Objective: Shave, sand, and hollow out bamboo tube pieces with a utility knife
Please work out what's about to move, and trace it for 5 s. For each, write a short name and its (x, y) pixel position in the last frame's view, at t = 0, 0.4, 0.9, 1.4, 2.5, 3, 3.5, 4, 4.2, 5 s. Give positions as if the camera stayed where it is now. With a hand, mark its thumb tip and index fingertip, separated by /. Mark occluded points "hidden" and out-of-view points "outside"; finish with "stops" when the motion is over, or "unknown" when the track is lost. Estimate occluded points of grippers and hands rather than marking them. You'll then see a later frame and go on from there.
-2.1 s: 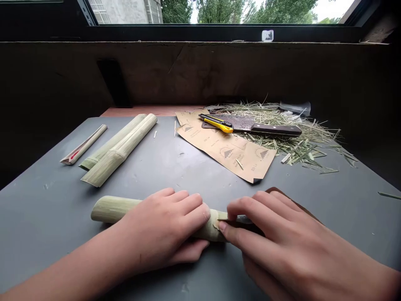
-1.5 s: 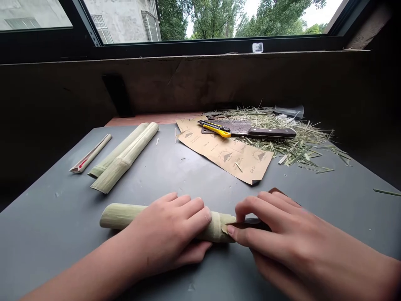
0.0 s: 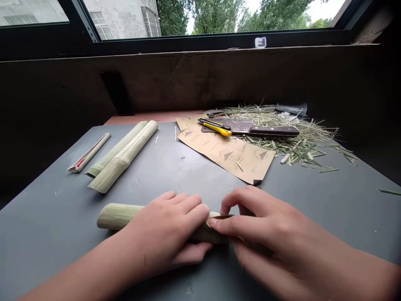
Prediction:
bamboo tube with a node near its end: (165, 223) (161, 229) (168, 227) (167, 226) (162, 221) (159, 230) (149, 245) (156, 240) (150, 250) (145, 254)
torn sandpaper piece: (263, 234) (275, 240) (249, 207) (249, 223) (256, 238) (260, 248) (271, 255) (260, 248) (276, 260) (278, 264)
left hand: (205, 238)/(200, 226) (209, 221)/(192, 216) (197, 221)/(188, 216) (197, 219)/(187, 217) (194, 217)/(188, 207) (196, 228)/(190, 213) (195, 231)/(198, 209) (197, 227)/(180, 226) (191, 232)/(199, 210) (186, 237)/(198, 217)
right hand: (245, 238)/(222, 251) (235, 210)/(216, 213) (223, 193)/(206, 189) (214, 217)/(204, 190) (216, 195)/(209, 182) (216, 196)/(207, 194) (212, 191)/(219, 205) (213, 201)/(212, 194) (212, 191)/(224, 207) (211, 192)/(223, 208)

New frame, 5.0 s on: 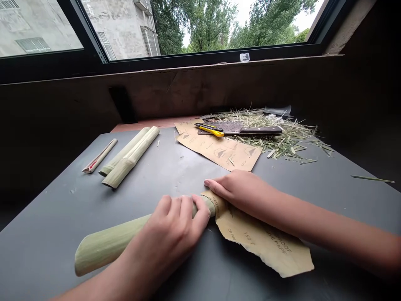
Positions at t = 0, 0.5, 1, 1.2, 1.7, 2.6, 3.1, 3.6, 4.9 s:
bamboo tube with a node near its end: (152, 228) (160, 222) (165, 229) (169, 220) (164, 178) (174, 200) (172, 217) (175, 214) (129, 177)
torn sandpaper piece: (260, 234) (249, 226) (260, 226) (263, 198) (256, 192) (251, 213) (260, 216) (248, 203) (241, 203)
left hand: (185, 215)/(195, 202) (195, 213)/(183, 213) (191, 215)/(195, 206) (196, 216)/(194, 204) (182, 186)/(178, 169) (196, 198)/(198, 188) (185, 212)/(202, 195) (195, 210)/(198, 194) (142, 161)/(137, 151)
right hand: (205, 182)/(217, 197) (209, 192)/(207, 184) (209, 178)/(219, 188) (225, 157)/(232, 168) (223, 161)/(232, 167) (213, 186)/(213, 173) (210, 180)/(217, 182) (204, 168)/(207, 161) (216, 187)/(223, 185)

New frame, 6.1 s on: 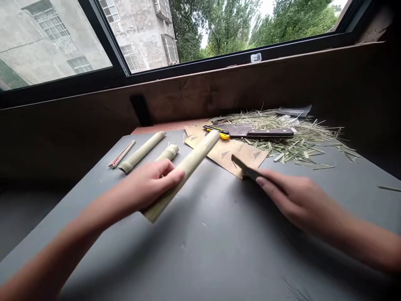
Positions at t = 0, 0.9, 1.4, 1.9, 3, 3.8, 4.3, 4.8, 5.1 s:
bamboo tube with a middle node: (184, 174) (236, 204) (210, 208) (208, 209) (209, 211) (204, 207) (204, 204) (202, 202) (201, 201)
torn sandpaper piece: (254, 175) (273, 180) (263, 196) (257, 195) (249, 196) (244, 184) (236, 180) (239, 178) (238, 177)
left hand: (184, 173)/(172, 184) (228, 216)/(221, 202) (217, 216)/(210, 204) (219, 219)/(209, 209) (218, 216)/(207, 210) (214, 212)/(202, 202) (214, 207)/(200, 206) unknown
right hand: (261, 182)/(246, 172) (275, 183)/(256, 175) (249, 215)/(235, 194) (250, 212)/(229, 193) (244, 210)/(226, 194) (237, 195)/(222, 190) (232, 188)/(217, 183) (239, 190)/(222, 181) (238, 191)/(220, 182)

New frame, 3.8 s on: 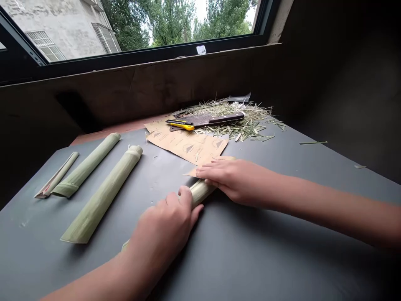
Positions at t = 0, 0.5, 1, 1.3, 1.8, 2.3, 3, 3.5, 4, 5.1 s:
bamboo tube with a middle node: (183, 204) (182, 201) (180, 199) (179, 198) (168, 197) (180, 198) (167, 206) (183, 209) (169, 210) (172, 214)
torn sandpaper piece: (216, 167) (209, 165) (211, 163) (210, 162) (214, 159) (208, 158) (213, 166) (209, 171) (213, 172) (210, 176)
right hand: (212, 180)/(198, 179) (207, 175)/(191, 174) (214, 174)/(196, 170) (213, 175)/(194, 172) (224, 173)/(198, 169) (214, 170)/(195, 165) (219, 181)/(199, 175) (213, 185)/(195, 179) (218, 188)/(196, 180) (216, 189)/(193, 185)

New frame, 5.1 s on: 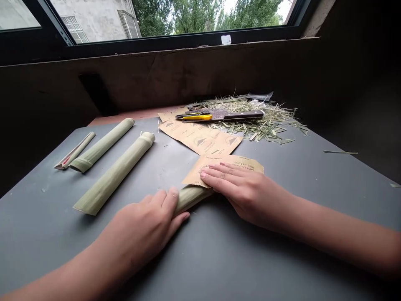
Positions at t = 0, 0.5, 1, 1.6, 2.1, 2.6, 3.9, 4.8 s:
bamboo tube with a middle node: (177, 203) (160, 199) (160, 212) (186, 208) (181, 207) (176, 214) (186, 216) (184, 217)
torn sandpaper piece: (221, 171) (222, 168) (224, 172) (229, 161) (218, 166) (214, 177) (222, 171) (218, 179)
left hand: (185, 212)/(171, 209) (172, 186)/(168, 203) (184, 202)/(166, 228) (188, 221)/(167, 234) (180, 222)/(162, 230) (182, 218)/(165, 232) (181, 232)/(170, 233) (169, 225)/(179, 217)
right hand: (226, 184)/(202, 177) (226, 188)/(204, 178) (233, 190)/(204, 183) (232, 172)/(211, 167) (226, 176)/(206, 168) (220, 189)/(197, 181) (225, 183)/(207, 181) (228, 190)/(203, 183)

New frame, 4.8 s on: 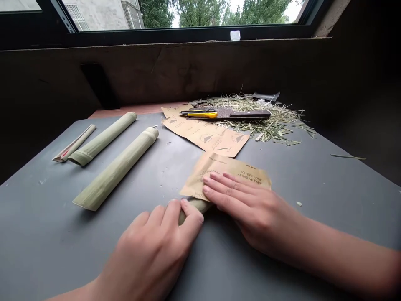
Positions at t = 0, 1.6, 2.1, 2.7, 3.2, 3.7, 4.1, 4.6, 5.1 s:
bamboo tube with a middle node: (188, 216) hidden (192, 204) (184, 214) (185, 213) (189, 193) (191, 178) (192, 191) (197, 199)
torn sandpaper piece: (226, 178) (233, 166) (232, 163) (233, 170) (245, 177) (243, 178) (236, 160) (233, 175) (233, 182)
right hand: (235, 190)/(209, 181) (234, 194)/(211, 182) (233, 194)/(209, 184) (229, 195)/(204, 184) (242, 196)/(216, 185) (243, 196)/(215, 189) (238, 180)/(211, 178) (237, 189)/(209, 187) (242, 196)/(211, 189)

